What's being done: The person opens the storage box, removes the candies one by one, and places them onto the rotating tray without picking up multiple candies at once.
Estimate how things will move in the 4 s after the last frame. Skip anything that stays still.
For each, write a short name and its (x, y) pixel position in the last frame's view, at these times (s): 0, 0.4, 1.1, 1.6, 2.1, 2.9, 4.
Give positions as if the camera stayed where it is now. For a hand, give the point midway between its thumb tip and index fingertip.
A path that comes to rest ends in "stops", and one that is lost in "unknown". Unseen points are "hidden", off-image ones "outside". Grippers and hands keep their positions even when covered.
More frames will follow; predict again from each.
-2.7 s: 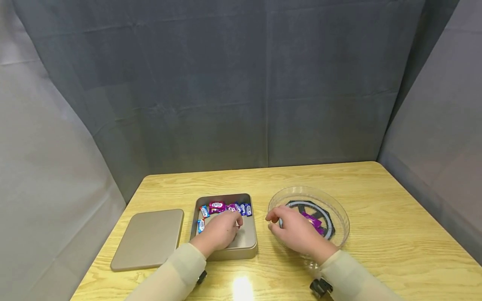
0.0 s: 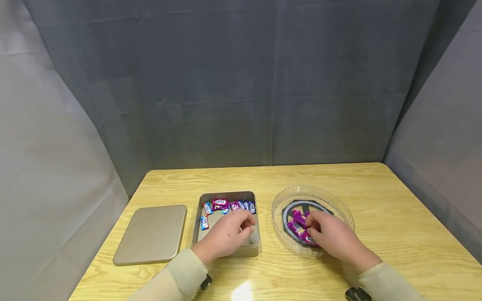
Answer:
light blue and red wrapped candy: (204, 222) (204, 222) hidden hidden hidden (243, 222) (264, 222)
left hand: (260, 224) (248, 221) (234, 223) (234, 220) (230, 220) (249, 220) (270, 224)
right hand: (313, 226) (304, 224) (292, 226) (291, 226) (289, 229) (281, 228) (269, 223)

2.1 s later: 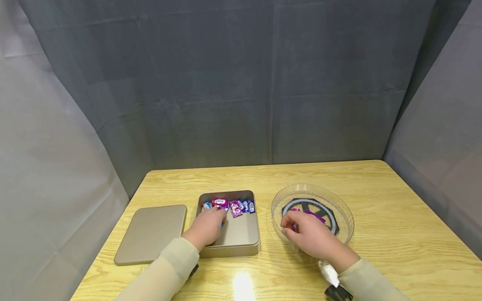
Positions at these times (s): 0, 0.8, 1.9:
light blue and red wrapped candy: hidden (242, 221) (262, 220)
left hand: (230, 220) (249, 219) (269, 223)
right hand: (289, 227) (281, 227) (268, 222)

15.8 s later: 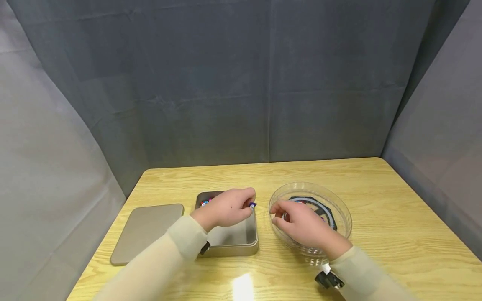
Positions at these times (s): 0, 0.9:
dark blue wrapped candy: (252, 205) (272, 223)
left hand: (255, 206) (275, 217)

